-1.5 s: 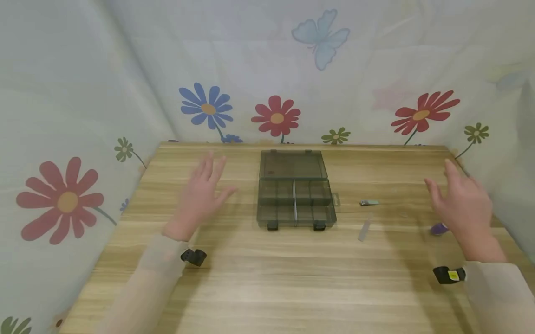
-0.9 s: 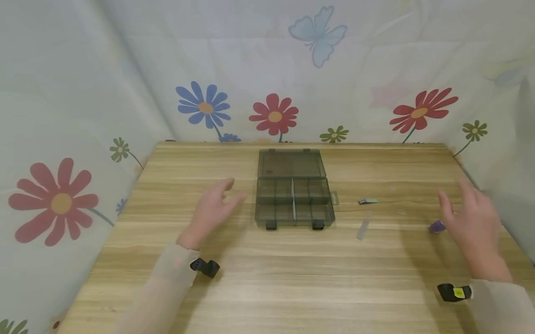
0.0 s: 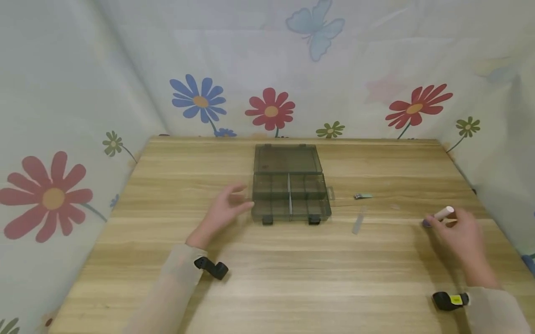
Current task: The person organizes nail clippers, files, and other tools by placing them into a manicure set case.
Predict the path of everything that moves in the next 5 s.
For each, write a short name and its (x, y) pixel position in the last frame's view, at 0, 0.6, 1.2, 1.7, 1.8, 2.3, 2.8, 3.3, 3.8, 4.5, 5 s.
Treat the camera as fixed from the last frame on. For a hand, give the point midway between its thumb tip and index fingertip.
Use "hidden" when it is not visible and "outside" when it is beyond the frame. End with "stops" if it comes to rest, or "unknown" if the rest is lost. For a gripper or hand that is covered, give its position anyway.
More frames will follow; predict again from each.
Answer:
purple nail polish bottle with white cap: (438, 217) (438, 217) (440, 210) (430, 197) (426, 195) (410, 188) (394, 184) (380, 179) (368, 178) (352, 174) (341, 171)
right hand: (423, 217) (420, 219) (423, 212) (415, 201) (412, 199) (396, 191) (383, 185) (369, 181) (357, 180) (342, 175) (332, 173)

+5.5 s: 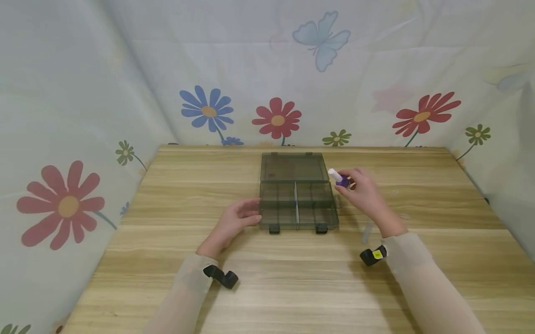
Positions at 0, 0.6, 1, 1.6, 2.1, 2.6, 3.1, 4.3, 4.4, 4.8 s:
purple nail polish bottle with white cap: (339, 178) (327, 180) (320, 184) (311, 190) stops
right hand: (330, 180) (319, 182) (313, 186) (306, 192) (306, 190) (307, 189) (316, 183) (356, 188) (356, 190) (358, 196)

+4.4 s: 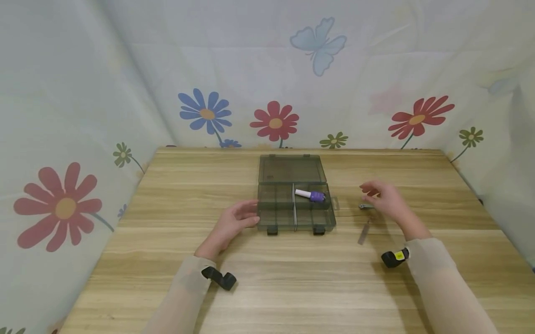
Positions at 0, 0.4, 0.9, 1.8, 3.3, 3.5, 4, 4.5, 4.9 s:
small metal nail clipper: (367, 206) (366, 205) (365, 206) (365, 206) (359, 195) (357, 193) (351, 189) (342, 187) (335, 185)
right hand: (354, 191) (355, 197) (355, 203) (355, 206) (350, 197) (348, 195) (342, 191) (333, 188) (326, 187)

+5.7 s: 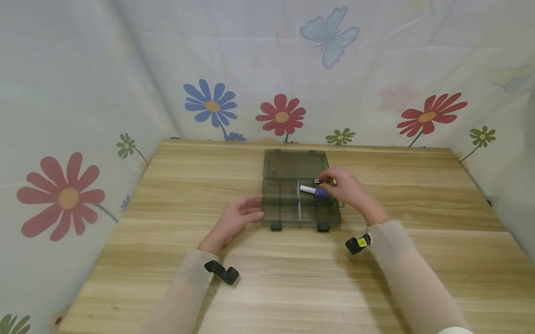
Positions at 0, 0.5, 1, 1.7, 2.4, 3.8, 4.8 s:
small metal nail clipper: (321, 181) (311, 182) (301, 183) (289, 185) (283, 188) stops
right hand: (312, 183) (303, 184) (294, 186) (280, 186) (276, 188) (298, 182) (323, 183)

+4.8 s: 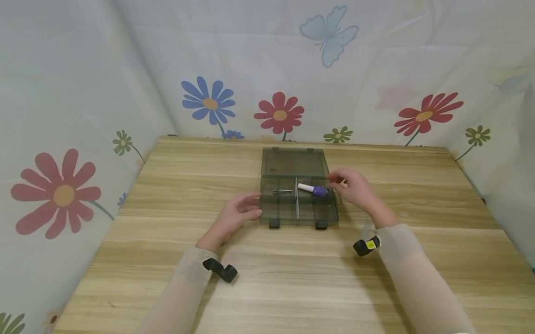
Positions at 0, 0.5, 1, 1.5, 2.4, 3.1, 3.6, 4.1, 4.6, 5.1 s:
flat gray nail file: (366, 229) (366, 229) (366, 229) (366, 229) (365, 232) (365, 231) (365, 231) (361, 229) (358, 223) (349, 213)
right hand: (321, 182) (336, 185) (344, 191) (352, 200) (356, 220) (359, 227) (360, 228) (358, 225) (353, 219) (347, 210)

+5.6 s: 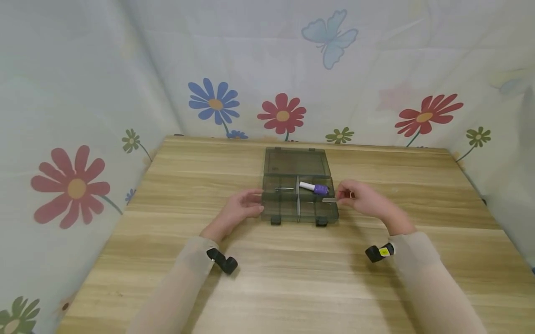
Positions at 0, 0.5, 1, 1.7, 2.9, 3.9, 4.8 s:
flat gray nail file: (332, 199) (309, 193) (291, 191) (276, 198) (278, 211) stops
right hand: (331, 200) (308, 194) (292, 192) (275, 198) (274, 199) (327, 191) (376, 196)

